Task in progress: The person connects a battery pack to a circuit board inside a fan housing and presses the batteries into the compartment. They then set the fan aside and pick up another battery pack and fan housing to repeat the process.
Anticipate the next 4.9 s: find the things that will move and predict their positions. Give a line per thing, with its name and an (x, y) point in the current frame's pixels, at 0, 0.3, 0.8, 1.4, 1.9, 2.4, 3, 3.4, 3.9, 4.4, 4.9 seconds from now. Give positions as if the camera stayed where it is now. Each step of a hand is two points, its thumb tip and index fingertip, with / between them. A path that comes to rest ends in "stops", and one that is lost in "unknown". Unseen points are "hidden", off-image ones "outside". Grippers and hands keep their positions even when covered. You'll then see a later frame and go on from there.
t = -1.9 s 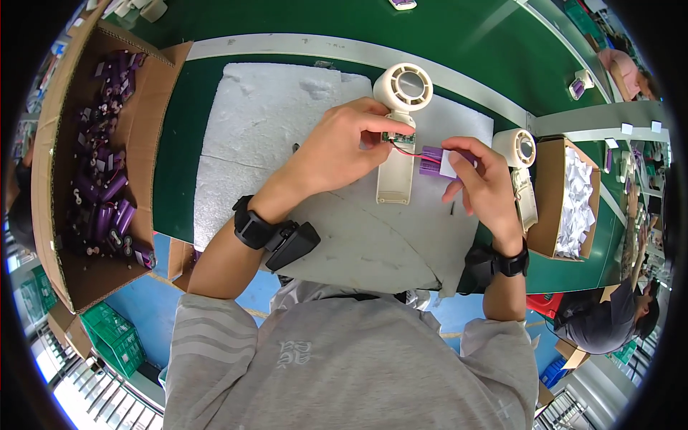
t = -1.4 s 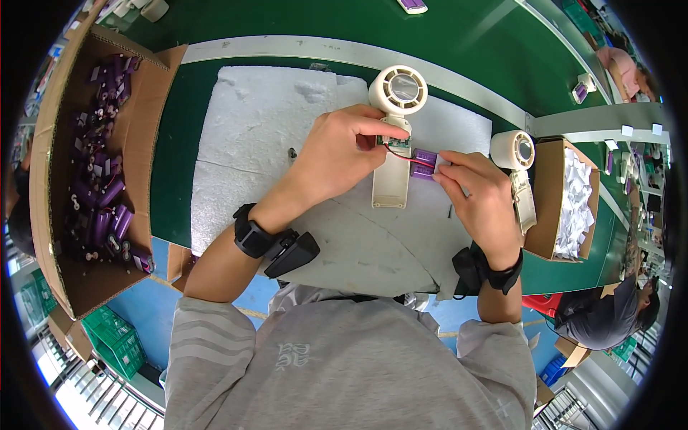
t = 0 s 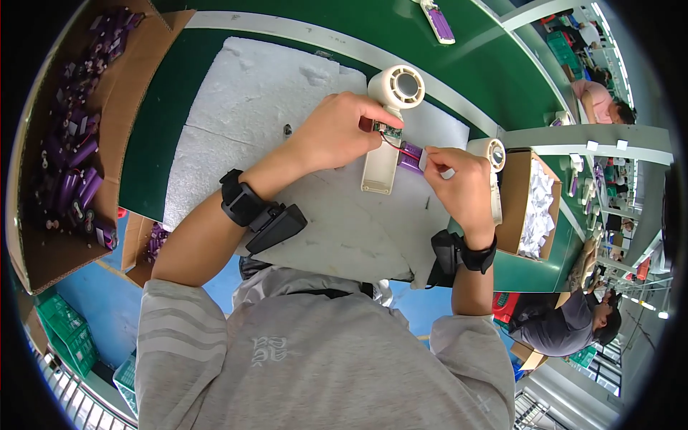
cream handheld fan housing: (388, 127) (381, 130) (377, 134) (373, 133) (386, 127) (405, 109) (408, 103) (411, 107) (417, 102) (415, 99) (407, 105)
purple battery pack: (416, 160) (416, 159) (416, 161) (422, 161) (420, 161) (418, 190) (411, 193) (395, 194) (390, 180) (391, 171) (393, 166)
left hand: (375, 140)/(398, 128) (375, 139)/(400, 128) (377, 140)/(402, 128) (379, 142)/(400, 129) (374, 142)/(398, 131) (374, 148)/(396, 134) (380, 155)/(395, 138) (379, 158)/(397, 138) (385, 149)/(398, 138) stops
right hand: (428, 167)/(429, 160) (428, 169)/(430, 161) (429, 175)/(428, 167) (439, 160)/(441, 151) (467, 182)/(479, 154) (410, 187)/(409, 144) (414, 244)/(389, 160) (382, 220)/(391, 166) (377, 219)/(382, 165) (384, 214)/(388, 173) (387, 209)/(389, 173)

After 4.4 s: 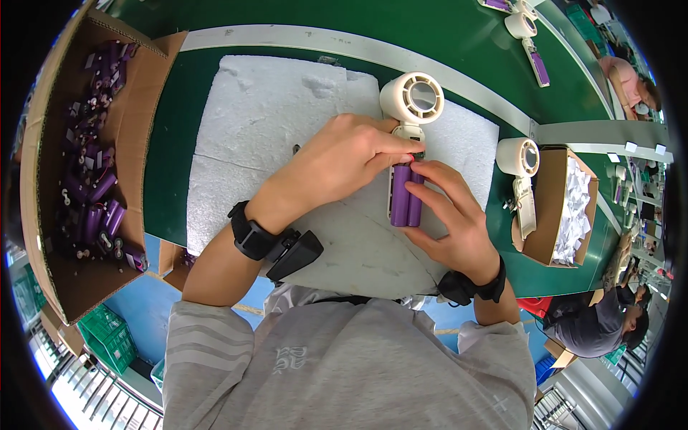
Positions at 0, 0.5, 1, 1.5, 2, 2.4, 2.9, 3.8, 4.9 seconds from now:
cream handheld fan housing: (407, 140) (407, 140) (405, 141) (408, 138) (411, 136) (531, 38) stops
purple battery pack: (405, 195) (407, 190) (406, 188) (405, 185) (407, 184) (532, 58) stops
cream handheld fan housing: hidden hidden hidden outside outside outside outside (422, 172) (422, 172)
left hand: (402, 158)/(424, 143) (404, 158)/(424, 143) (405, 178)/(419, 148) (401, 184)/(419, 145) (404, 178)/(425, 142) (399, 116)/(403, 73) (382, 75)/(372, 45) (151, 38)/(136, 48) (456, 194)/(458, 170)
right hand: (409, 226)/(409, 186) (411, 220)/(410, 185) (409, 217)/(417, 174) (405, 213)/(413, 152) (407, 212)/(415, 162) (452, 64)/(467, 21) outside (455, 157)/(453, 123) (424, 192)/(451, 166)

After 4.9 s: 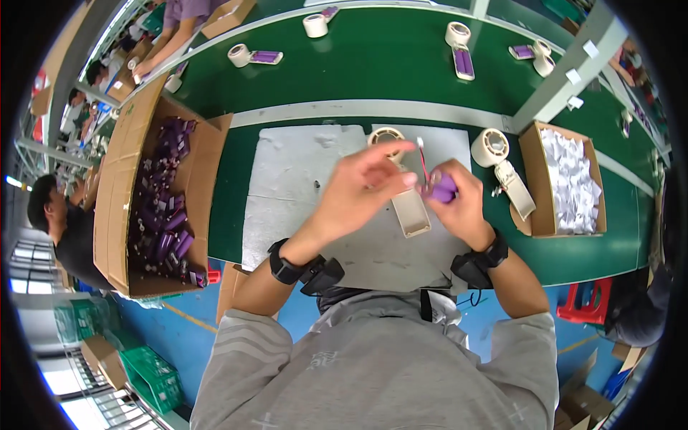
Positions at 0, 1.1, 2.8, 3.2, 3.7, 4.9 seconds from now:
purple battery pack: (442, 188) (422, 204) (433, 186) (428, 193) stops
left hand: (414, 182)/(419, 169) (393, 199)/(397, 185) (392, 193)/(389, 182) (391, 195)/(395, 177) (387, 191)/(392, 170) (384, 188)/(398, 169)
right hand: (417, 202)/(428, 174) (407, 210)/(410, 191) (406, 186)/(403, 178) (402, 189)/(400, 181) (402, 192)/(402, 185) (404, 192)/(406, 166)

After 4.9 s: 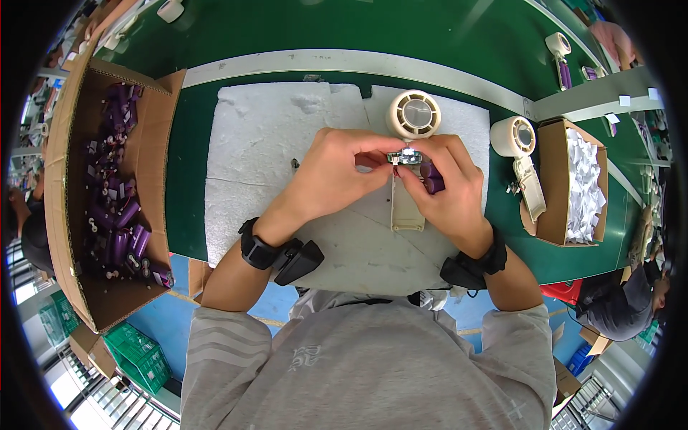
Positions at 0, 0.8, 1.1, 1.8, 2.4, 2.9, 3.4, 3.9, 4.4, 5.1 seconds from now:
cream handheld fan housing: (411, 154) (411, 155) (411, 155) (414, 156) (414, 156) (413, 156) (414, 157) (395, 139) stops
purple battery pack: (432, 176) (439, 174) (439, 173) (449, 169) (447, 176) (447, 177) (449, 177) (441, 167) (431, 165) (429, 165)
left hand: (382, 168)/(402, 145) (391, 169)/(400, 152) (391, 167)/(401, 153) (401, 180)/(406, 150) (401, 180)/(406, 153) (394, 171)/(404, 151) (388, 171)/(419, 160) (381, 159)/(405, 138) (381, 160)/(400, 143) (383, 161)/(402, 145)
right hand: (405, 173)/(414, 144) (406, 167)/(415, 142) (407, 167)/(415, 141) (422, 163)/(426, 150) (420, 171)/(422, 156) (420, 170)/(422, 154) (427, 184)/(432, 162) (441, 177)/(432, 151) (442, 179)/(447, 171) (445, 177)/(447, 170)

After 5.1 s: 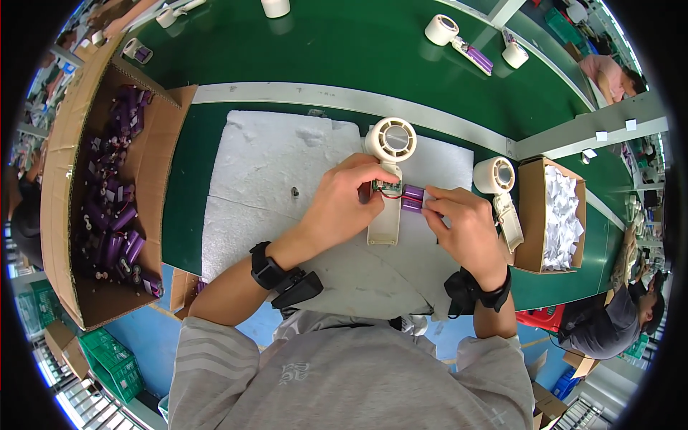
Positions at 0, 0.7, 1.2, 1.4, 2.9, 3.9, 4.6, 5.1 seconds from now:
cream handheld fan housing: (388, 175) (365, 175) (360, 173) (362, 173) (381, 169) (384, 172) stops
purple battery pack: (417, 200) (395, 197) (387, 194) (391, 194) (408, 232) (387, 220) (386, 213) (389, 209)
left hand: (375, 195)/(393, 181) (367, 192)/(385, 178) (363, 191)/(379, 176) (364, 191)/(380, 176) (383, 195)/(392, 170) (381, 189)/(393, 173) (381, 190)/(395, 174) (381, 214)/(394, 174)
right hand: (430, 211)/(433, 205) (426, 212)/(430, 209) (421, 209)/(425, 199) (428, 210)/(430, 197) (417, 274)/(390, 195) (391, 253)/(389, 212) (389, 243)/(391, 210) (386, 238)/(392, 185)

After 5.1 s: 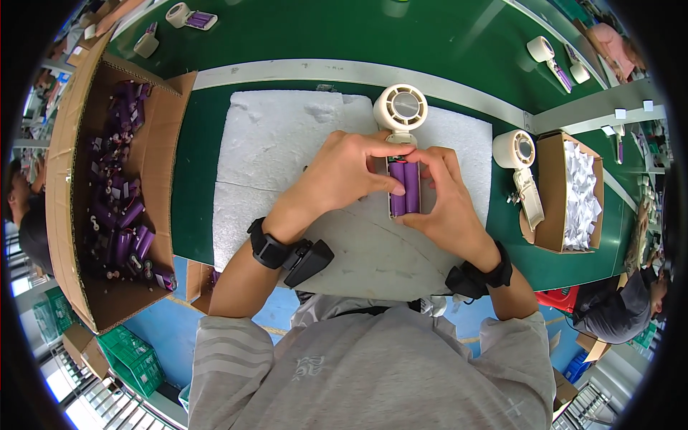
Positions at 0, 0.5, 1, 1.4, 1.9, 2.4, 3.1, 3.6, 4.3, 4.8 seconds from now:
cream handheld fan housing: (401, 146) (410, 139) (440, 85) (476, 29) stops
purple battery pack: (404, 187) (412, 179) (436, 117) (475, 44) stops
cream handheld fan housing: outside outside outside outside outside outside outside outside (434, 156) (417, 163)
purple battery pack: hidden hidden hidden hidden hidden (148, 97) (423, 154) (422, 157) (450, 134) (435, 162)
left hand: (398, 192)/(410, 150) (398, 186)/(416, 146) (400, 141)/(406, 102) (324, 70)/(331, 70) (145, 105)/(136, 111) (150, 112)/(151, 101) outside outside (393, 132)/(410, 93) (392, 191)/(385, 168)
right hand: (404, 217)/(409, 161) (405, 222)/(406, 171) (422, 145)/(429, 102) (417, 164)/(414, 141) (418, 152)/(417, 148) (412, 154)/(409, 142) (404, 163)/(406, 146) (407, 165)/(410, 147) (427, 142)/(427, 132) (415, 168)/(426, 148)

